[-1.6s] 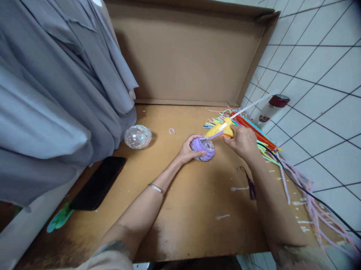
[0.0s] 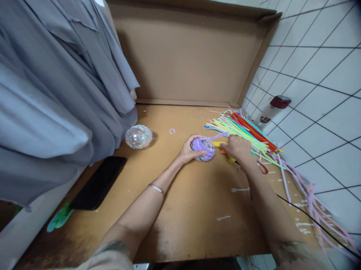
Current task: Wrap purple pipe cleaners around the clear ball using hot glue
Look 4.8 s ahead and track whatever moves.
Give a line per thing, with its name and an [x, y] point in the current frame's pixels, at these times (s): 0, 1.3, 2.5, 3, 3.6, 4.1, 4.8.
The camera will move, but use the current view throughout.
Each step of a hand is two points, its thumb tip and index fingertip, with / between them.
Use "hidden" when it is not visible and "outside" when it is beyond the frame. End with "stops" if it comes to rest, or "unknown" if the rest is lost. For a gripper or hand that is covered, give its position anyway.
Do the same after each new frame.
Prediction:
yellow hot glue gun: [225, 148] [231, 163] stops
left hand: [207, 154]/[202, 139] [208, 156]/[204, 139] [201, 143]/[202, 141] stops
right hand: [221, 144]/[228, 141] [209, 145]/[211, 145] [209, 147]/[210, 148] [208, 148]/[210, 149] stops

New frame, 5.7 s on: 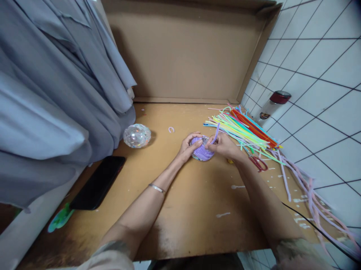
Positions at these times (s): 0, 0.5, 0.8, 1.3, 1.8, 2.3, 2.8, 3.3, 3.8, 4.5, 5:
right hand: [206, 147]/[206, 149] [206, 148]/[206, 149] [204, 147]/[208, 149] [203, 146]/[210, 148] [204, 146]/[204, 141] [204, 148]/[199, 141] stops

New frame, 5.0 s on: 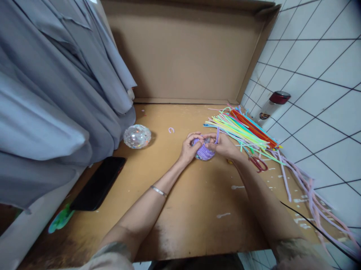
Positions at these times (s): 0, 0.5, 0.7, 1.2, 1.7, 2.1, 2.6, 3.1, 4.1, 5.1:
right hand: [206, 147]/[201, 141] [206, 147]/[200, 140] [205, 147]/[201, 141] [206, 148]/[208, 143] [206, 148]/[209, 147] stops

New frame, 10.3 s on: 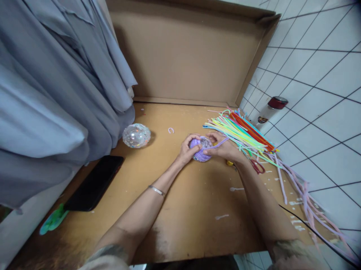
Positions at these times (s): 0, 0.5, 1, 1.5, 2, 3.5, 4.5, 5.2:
purple pipe cleaner: [218, 145] [217, 148] [216, 146] [218, 143] [218, 142] [216, 152] [217, 153] [217, 142]
right hand: [203, 153]/[205, 139] [200, 154]/[198, 138] [201, 153]/[198, 141] [204, 148]/[207, 147] [206, 148]/[207, 148] [205, 143]/[197, 142] [205, 142]/[198, 140] [205, 149]/[208, 145]

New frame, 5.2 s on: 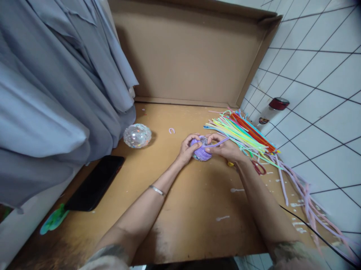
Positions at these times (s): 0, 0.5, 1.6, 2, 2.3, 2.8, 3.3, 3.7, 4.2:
clear ball wrapped in purple: [201, 149] [202, 149] [204, 148] [202, 146] [204, 148] [205, 150] [199, 144] [194, 142] [195, 142]
yellow hot glue gun: [231, 164] [231, 164] [231, 164] [231, 164] [231, 164] [231, 164] [231, 164] [224, 149] [234, 127]
purple pipe cleaner: [218, 143] [219, 141] [220, 138] [211, 135] [212, 133] [217, 134] [198, 124] [191, 122] [192, 122]
left hand: [202, 144]/[199, 142] [202, 143]/[200, 142] [213, 161]/[202, 139] [209, 154]/[200, 137] [209, 157]/[202, 138] [210, 157]/[204, 139] [204, 148]/[194, 134] [200, 144]/[189, 132] [200, 145]/[190, 132]
right hand: [206, 150]/[209, 145] [206, 145]/[210, 148] [205, 142]/[210, 146] [205, 141]/[204, 144] [208, 139]/[209, 139] [207, 138]/[207, 140] [227, 131]/[225, 128] [218, 152]/[227, 149] [230, 136]/[238, 131]

